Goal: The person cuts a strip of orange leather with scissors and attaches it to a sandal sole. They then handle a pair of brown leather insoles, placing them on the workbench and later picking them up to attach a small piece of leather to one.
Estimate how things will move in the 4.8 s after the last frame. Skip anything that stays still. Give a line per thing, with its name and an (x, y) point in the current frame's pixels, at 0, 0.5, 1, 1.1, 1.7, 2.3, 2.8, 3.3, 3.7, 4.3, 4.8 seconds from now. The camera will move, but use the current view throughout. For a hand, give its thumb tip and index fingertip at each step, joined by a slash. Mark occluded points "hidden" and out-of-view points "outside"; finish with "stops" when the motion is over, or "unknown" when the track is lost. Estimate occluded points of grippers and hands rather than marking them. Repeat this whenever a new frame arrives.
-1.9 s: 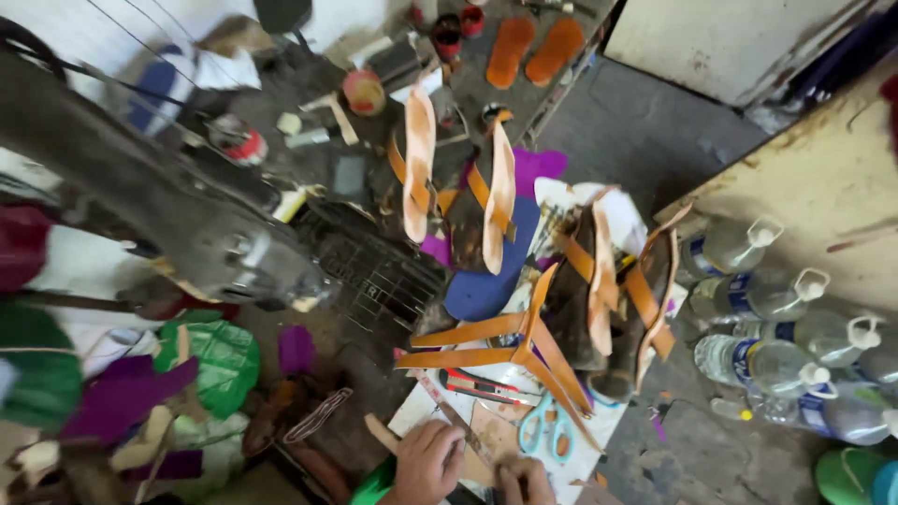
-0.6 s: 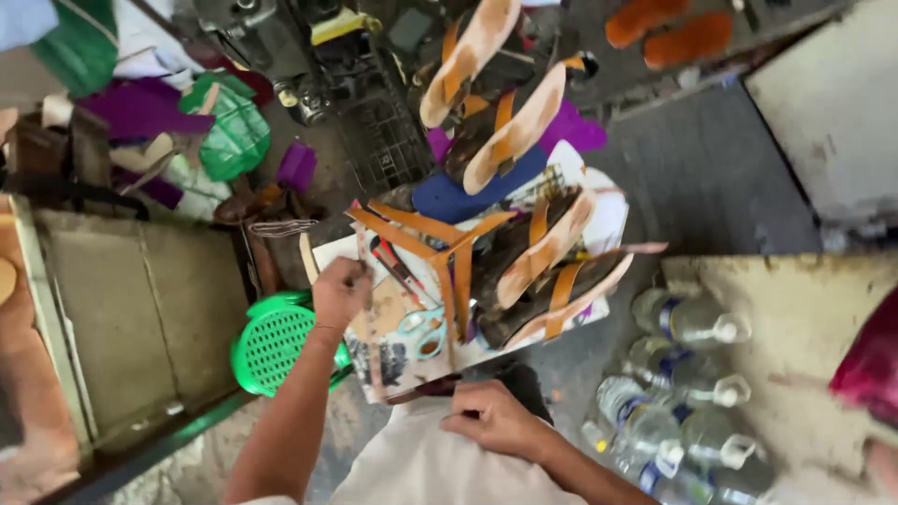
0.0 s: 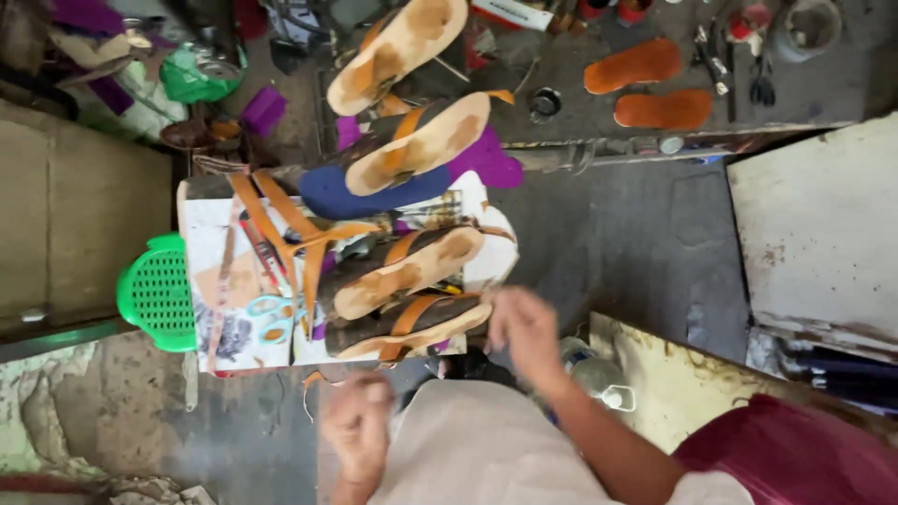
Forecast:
brown leather insole: (664, 109) (664, 109) (664, 109) (664, 110) (746, 68) (684, 47) (655, 62) (622, 93) (304, 355) (128, 380) (117, 345)
brown leather insole: (633, 66) (633, 66) (633, 66) (633, 66) (633, 66) (633, 66) (631, 69) (689, 42) (442, 244) (291, 293) (345, 391)
left hand: (379, 388)/(387, 414) (556, 271)/(558, 276) (641, 160)/(639, 161) (646, 154)/(647, 156) (741, 85)/(710, 28) (681, 93)/(660, 38) (691, 81)/(643, 67) (652, 158)/(601, 91) (350, 447)/(291, 360) (74, 423)/(121, 373) (67, 360)/(101, 321)
right hand: (501, 295)/(485, 301) (615, 196)/(620, 192) (640, 141)/(640, 90) (643, 126)/(642, 91) (679, 107)/(680, 80) (639, 80)/(639, 53) (616, 84)/(603, 55) (695, 50)/outside (472, 229)/(389, 238) (283, 292)/(246, 278) (288, 378)/(300, 339)

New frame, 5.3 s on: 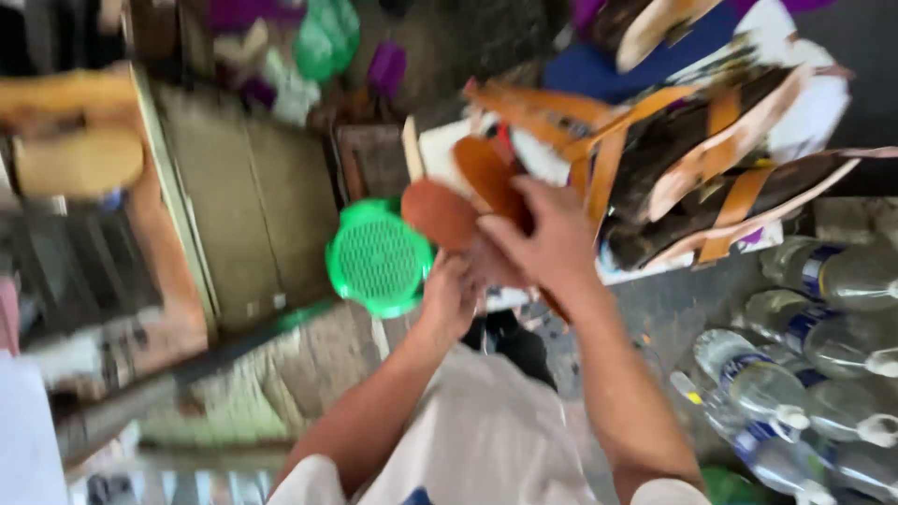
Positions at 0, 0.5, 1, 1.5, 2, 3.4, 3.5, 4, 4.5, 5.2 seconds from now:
brown leather insole: (460, 231) (476, 240) (499, 237) (482, 232) stops
brown leather insole: (508, 203) (509, 180) (498, 175) stops
orange Y-shaped leather strap: (615, 122) (615, 122) (615, 122) (615, 122) (615, 122) (615, 122) (615, 122) (585, 144) (568, 142) (571, 131)
dark shoe last with sandal: (737, 210) (737, 210) (737, 210) (737, 210) (737, 210) (737, 210) (737, 210) (679, 226) (695, 236) (642, 219)
left hand: (471, 264)/(460, 254) (471, 259)/(484, 286) (474, 252)/(474, 292) (461, 235)/(471, 262) (387, 238)/(401, 247) (361, 240)/(374, 246) (394, 202)/(411, 203) (559, 171)/(593, 164) (532, 165)/(580, 164) (547, 157)/(584, 147)
right hand: (486, 220)/(513, 181) (462, 171)/(496, 147) (532, 272)/(551, 268) (514, 289)/(522, 290) (603, 211)/(630, 216) (639, 185)/(652, 176) (653, 226)/(676, 224) (634, 240)/(670, 270) (708, 256)/(700, 271) (626, 248)/(670, 263)

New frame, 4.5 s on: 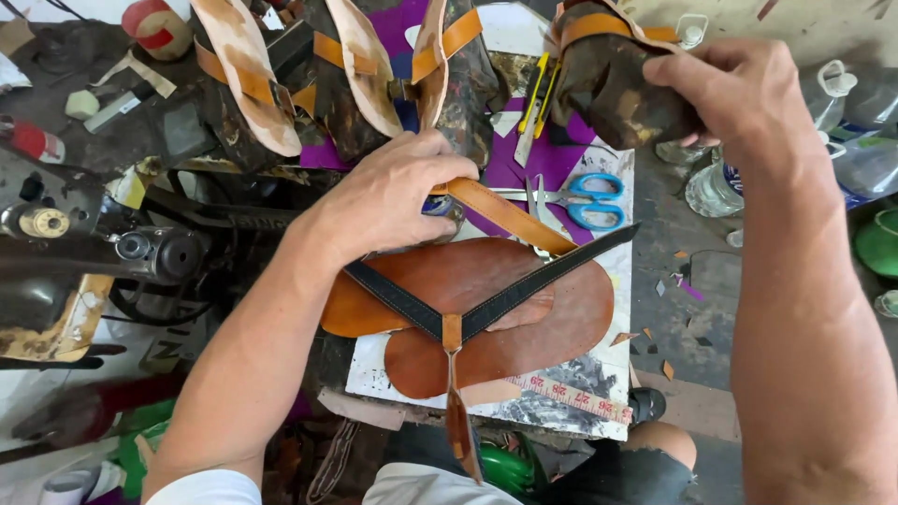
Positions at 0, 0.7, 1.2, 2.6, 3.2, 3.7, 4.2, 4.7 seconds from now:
orange Y-shaped leather strap: (442, 182) (433, 169) (440, 182) (434, 179) (430, 175) (419, 153) (429, 157) (445, 94)
dark shoe last with sandal: (620, 70) (582, 119) (562, 108) (574, 114) stops
dark shoe last with sandal: (452, 63) (452, 63) (452, 63) (477, 9) (420, 49) (406, 80) (372, 136) (372, 136)
left hand: (448, 236)/(473, 179) (448, 211)/(457, 160) (453, 217)/(461, 171) (441, 233)/(447, 170) (449, 213)/(438, 148) (444, 220)/(418, 127) (439, 225)/(430, 141) (429, 137)/(430, 108)
right hand: (650, 68)/(662, 90) (601, 162)/(635, 128) (587, 122)/(600, 105) outside (452, 111)/(460, 20) (447, 156)/(464, 67) (518, 157)/(509, 124) (571, 166)/(579, 119)

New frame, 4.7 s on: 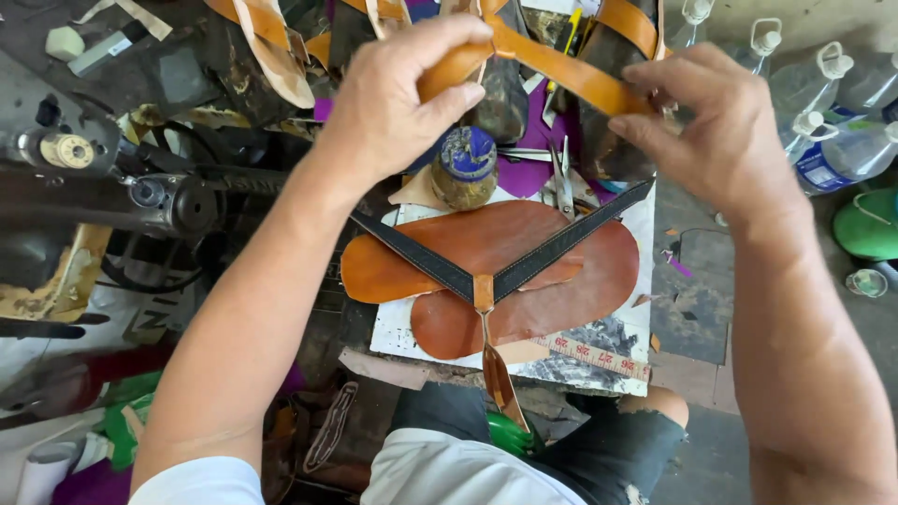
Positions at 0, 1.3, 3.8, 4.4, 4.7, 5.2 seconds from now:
brown leather insole: (530, 302) (530, 302) (530, 302) (523, 325) (524, 332) (529, 325)
brown leather insole: (463, 251) (463, 251) (463, 251) (461, 253) (479, 284) (408, 378)
orange Y-shaped leather strap: (483, 292) (483, 292) hidden (474, 97) stops
orange Y-shaped leather strap: (494, 38) (483, 101) (457, 142) stops
small dark metal tool: hidden hidden (696, 308) (674, 351) (674, 337) (671, 324)
left hand: (478, 83)/(487, 48) (395, 469)/(403, 441) unknown
right hand: (616, 122)/(629, 71) (611, 205)/(608, 205) (658, 291)/(662, 289) (631, 341)/(640, 344) (666, 350)/(656, 322) (628, 322)/(645, 325)

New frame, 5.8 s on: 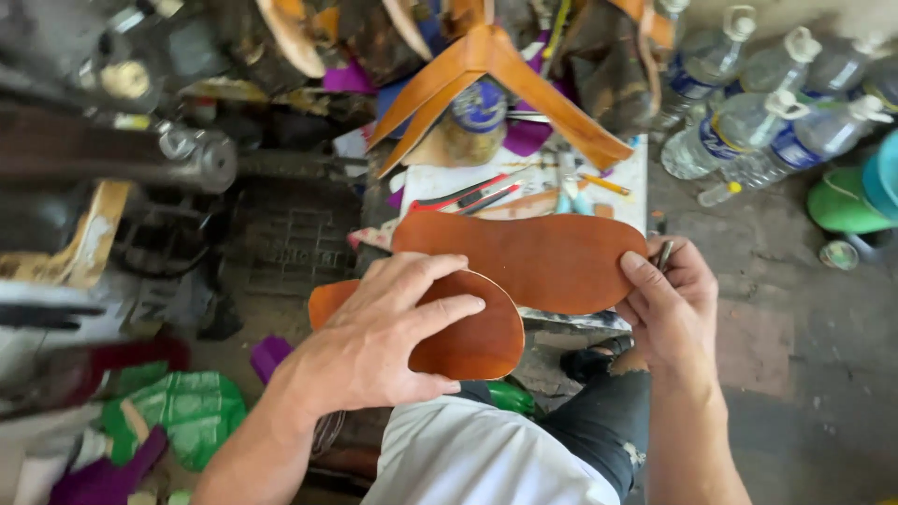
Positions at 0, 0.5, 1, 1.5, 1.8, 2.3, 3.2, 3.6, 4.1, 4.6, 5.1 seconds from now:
brown leather insole: (522, 261) (584, 244) (563, 269) (570, 285) (508, 356) (454, 367) (446, 322) (430, 317) (435, 329) (430, 334) (623, 386)
brown leather insole: (418, 323) (519, 283) (515, 268) (531, 274) (460, 373) (419, 393) (453, 360) (450, 350) (453, 356) (449, 354) (627, 394)
tan leather scraps: (519, 206) (519, 206) (519, 206) (519, 206) (519, 206) (519, 206) (519, 206) (525, 255) (522, 257) (532, 228) (853, 227)
small dark metal tool: (664, 255) (693, 290) (656, 340) (702, 347) (644, 363) (561, 385) (559, 207) (565, 186) (562, 234) hidden hidden
left hand: (456, 384)/(478, 305) (578, 347)/(632, 282) (570, 347)/(618, 282) (529, 339)/(592, 246) (481, 424)/(526, 344) (419, 380)/(428, 365) (476, 344)/(492, 323) (483, 331)/(481, 332) (484, 340)/(488, 336) (488, 340)/(491, 332) (677, 402)/(686, 391)
right hand: (634, 255)/(647, 261) (674, 281)/(664, 275) (646, 329)/(635, 303) (674, 337)/(659, 327) (603, 400)/(584, 363) (545, 380)/(522, 366) (550, 217)/(537, 192) (536, 206)/(548, 200) (539, 247)/(530, 231) (538, 217)/(547, 208) (876, 239)/(882, 245)

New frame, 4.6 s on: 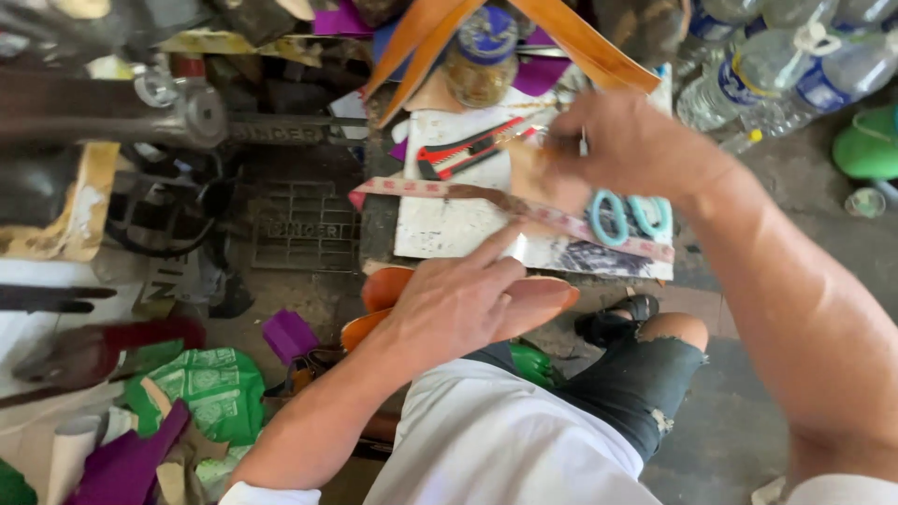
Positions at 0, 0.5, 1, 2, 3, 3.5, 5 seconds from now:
brown leather insole: (442, 295) (747, 321) outside outside outside outside outside
brown leather insole: (463, 314) (745, 329) outside outside outside outside outside
tan leather scraps: (547, 175) outside outside outside outside outside outside
left hand: (504, 296)/(507, 288) (705, 353)/(715, 342) outside outside outside outside outside
right hand: (554, 164)/(562, 154) outside outside outside outside outside outside

